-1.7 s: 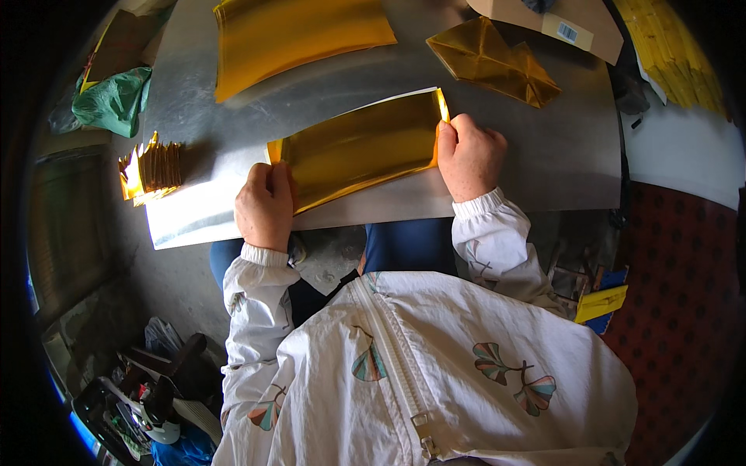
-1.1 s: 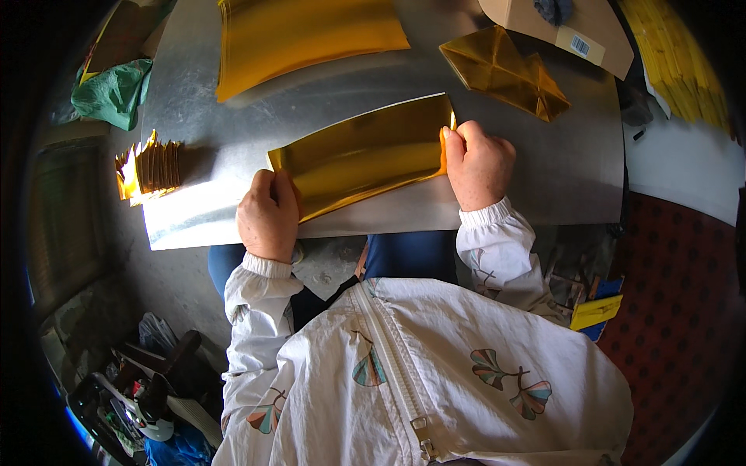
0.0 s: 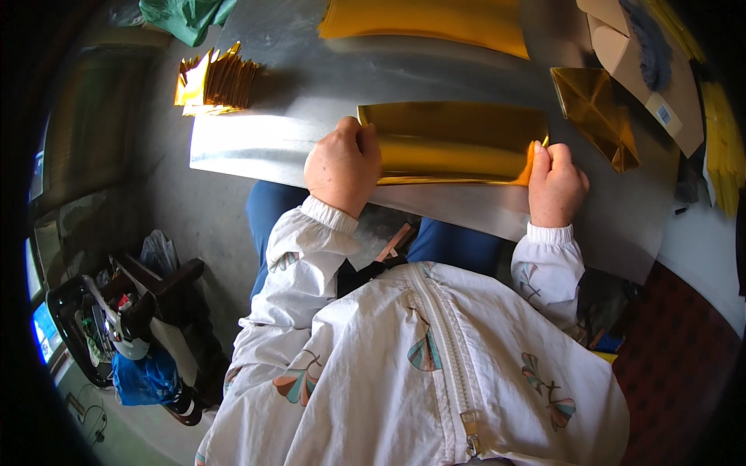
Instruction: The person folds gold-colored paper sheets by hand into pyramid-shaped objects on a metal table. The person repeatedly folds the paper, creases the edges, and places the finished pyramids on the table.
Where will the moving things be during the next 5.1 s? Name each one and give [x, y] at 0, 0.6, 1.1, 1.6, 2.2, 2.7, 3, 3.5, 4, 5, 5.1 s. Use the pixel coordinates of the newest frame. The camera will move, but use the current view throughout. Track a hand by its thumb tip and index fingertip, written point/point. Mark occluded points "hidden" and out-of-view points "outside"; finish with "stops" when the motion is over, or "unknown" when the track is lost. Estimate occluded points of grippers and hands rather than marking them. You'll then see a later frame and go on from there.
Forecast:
gold foil paper sheet: [455, 143] [455, 145] [454, 144] [446, 143] [451, 139] [440, 134] [422, 128] [433, 127] [441, 134] [445, 129] [445, 129]
left hand: [368, 125]/[356, 140] [365, 126]/[357, 139] [364, 125]/[358, 139] [357, 127]/[352, 143] [361, 126]/[352, 139] [376, 116]/[367, 107] [485, 170]/[494, 137] [461, 223]/[474, 164] [407, 218]/[412, 159] [399, 213]/[411, 158] [398, 213]/[411, 159]
right hand: [536, 143]/[544, 157] [537, 144]/[545, 157] [537, 143]/[546, 157] [531, 143]/[540, 158] [533, 141]/[541, 138] [513, 131]/[512, 124] [508, 128]/[511, 117] [511, 125]/[512, 115] [511, 126]/[517, 123] [511, 166]/[542, 136] [478, 169]/[510, 131]

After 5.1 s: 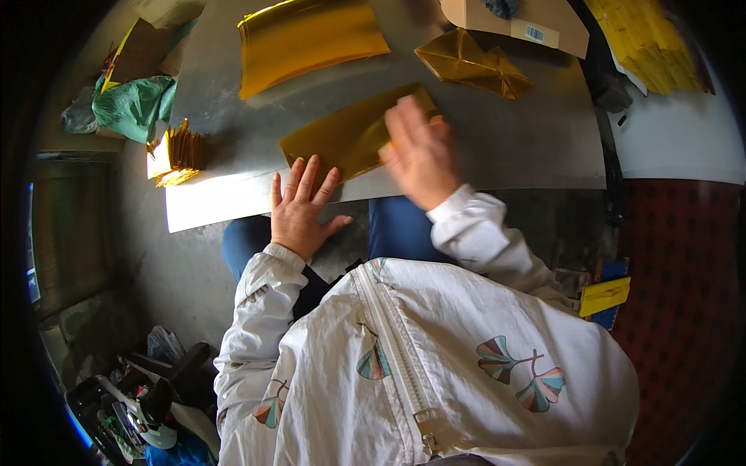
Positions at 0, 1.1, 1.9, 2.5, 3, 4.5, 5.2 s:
gold foil paper sheet: [354, 135] [386, 124] [385, 134] [382, 129] stops
left hand: [345, 218]/[336, 168] [351, 98]/[345, 101] [340, 115]/[331, 114] [417, 181]/[402, 139] [424, 201]/[410, 145] stops
right hand: [389, 152]/[400, 112] [424, 146]/[433, 148] [420, 152]/[433, 154] stops

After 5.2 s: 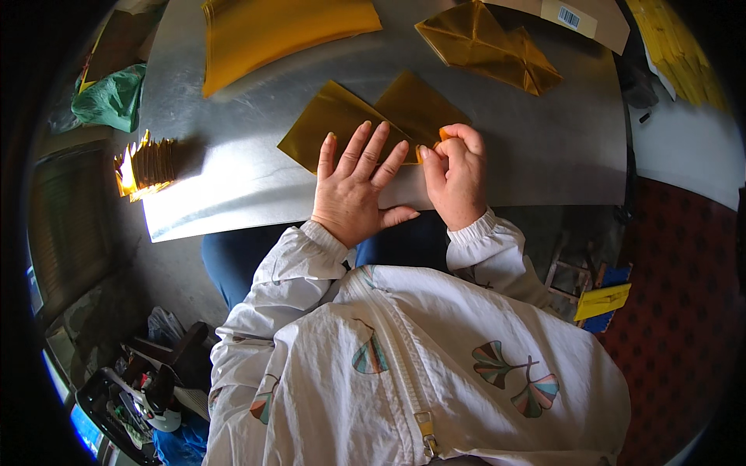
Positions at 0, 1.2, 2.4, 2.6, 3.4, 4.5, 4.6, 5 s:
gold foil paper sheet: [375, 120] [381, 117] [372, 123] [364, 151] [376, 137] [371, 148] [371, 148] [381, 128]
left hand: [421, 214]/[404, 143] [416, 218]/[412, 141] [340, 205]/[333, 158] [325, 211]/[322, 181] [382, 202]/[392, 174] [347, 218]/[349, 183] [352, 212]/[350, 176] [367, 160]/[371, 134]
right hand: [423, 152]/[436, 155] [430, 144]/[436, 129] [380, 190]/[389, 146] [380, 204]/[376, 181] [404, 158]/[400, 157] [399, 191]/[409, 145] [406, 167]/[411, 150] [418, 133]/[423, 118]

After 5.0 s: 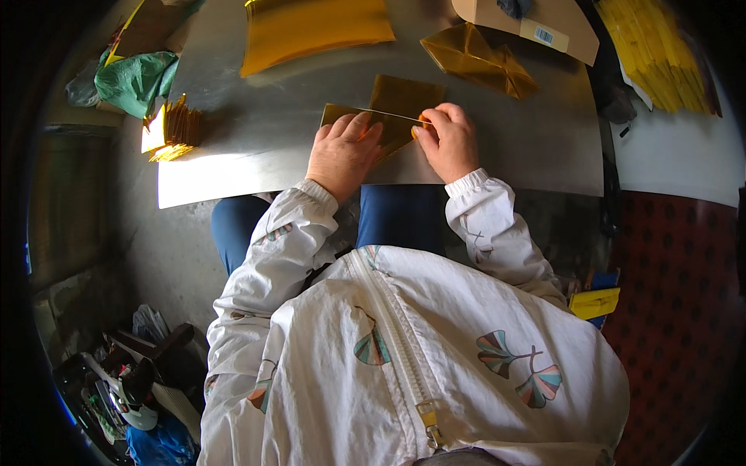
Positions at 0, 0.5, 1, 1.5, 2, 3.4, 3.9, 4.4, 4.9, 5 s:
gold foil paper sheet: [388, 121] [370, 130] [365, 133] [361, 136] [379, 137] [374, 136] [372, 137] [367, 131] stops
left hand: [374, 147]/[379, 124] [383, 167]/[391, 143] [371, 167]/[380, 148] [367, 170]/[375, 152] [345, 184]/[350, 162] [382, 189]/[386, 156] [384, 181]/[386, 159] [378, 170]/[373, 164] stops
right hand: [418, 128]/[423, 115] [413, 150]/[411, 123] [428, 132]/[438, 109] [399, 177]/[395, 145] [397, 179]/[406, 136] [426, 161]/[436, 156] [440, 175]/[423, 151] [421, 148]/[427, 143] stops

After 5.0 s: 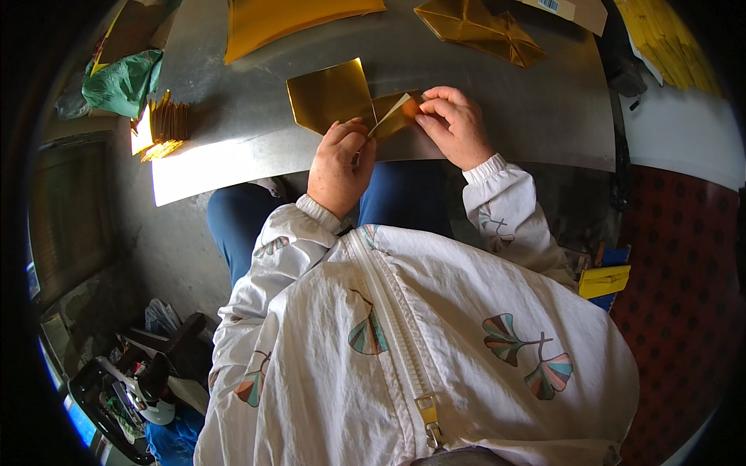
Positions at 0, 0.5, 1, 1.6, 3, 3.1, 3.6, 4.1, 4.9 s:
gold foil paper sheet: [361, 105] [366, 112] [366, 109] [371, 108] [361, 110] [361, 108] [345, 108] [347, 107] [343, 115]
left hand: [372, 144]/[368, 144] [376, 158]/[376, 139] [364, 152]/[362, 131] [359, 160]/[347, 112] [337, 159]/[346, 148] [340, 159]/[345, 148] [354, 158]/[352, 143] [345, 126]/[337, 124] [337, 133]/[323, 112]
right hand: [418, 118]/[424, 111] [421, 143]/[399, 116] [412, 164]/[410, 104] [385, 175]/[383, 127] [384, 166]/[370, 128] [384, 165]/[369, 126] [389, 159]/[389, 150] [390, 142]/[399, 141] [374, 182]/[362, 161]

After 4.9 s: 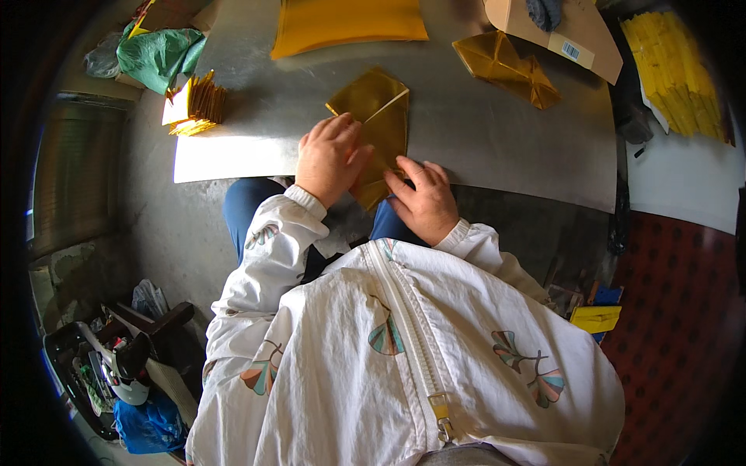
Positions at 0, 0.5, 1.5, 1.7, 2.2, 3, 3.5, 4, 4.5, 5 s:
gold foil paper sheet: [375, 130] [396, 131] [404, 114] [388, 118] [379, 117] [374, 116] [377, 121] [372, 114] [376, 113] [378, 113]
left hand: [367, 146]/[356, 125] [374, 161]/[381, 119] [377, 130]/[377, 94] [397, 156]/[399, 138] [382, 156]/[391, 142] [379, 153]/[382, 137] [365, 152]/[374, 134] [363, 167]/[360, 158] [359, 160]/[356, 153] [359, 142]/[354, 139]
right hand: [393, 198]/[385, 176] [436, 122]/[456, 98] [439, 117]/[438, 111] [435, 131]/[439, 117] [447, 136]/[456, 124] [432, 147]/[425, 138] [421, 152]/[416, 139] [411, 152]/[408, 139] [404, 157]/[408, 151] [412, 145]/[419, 144]

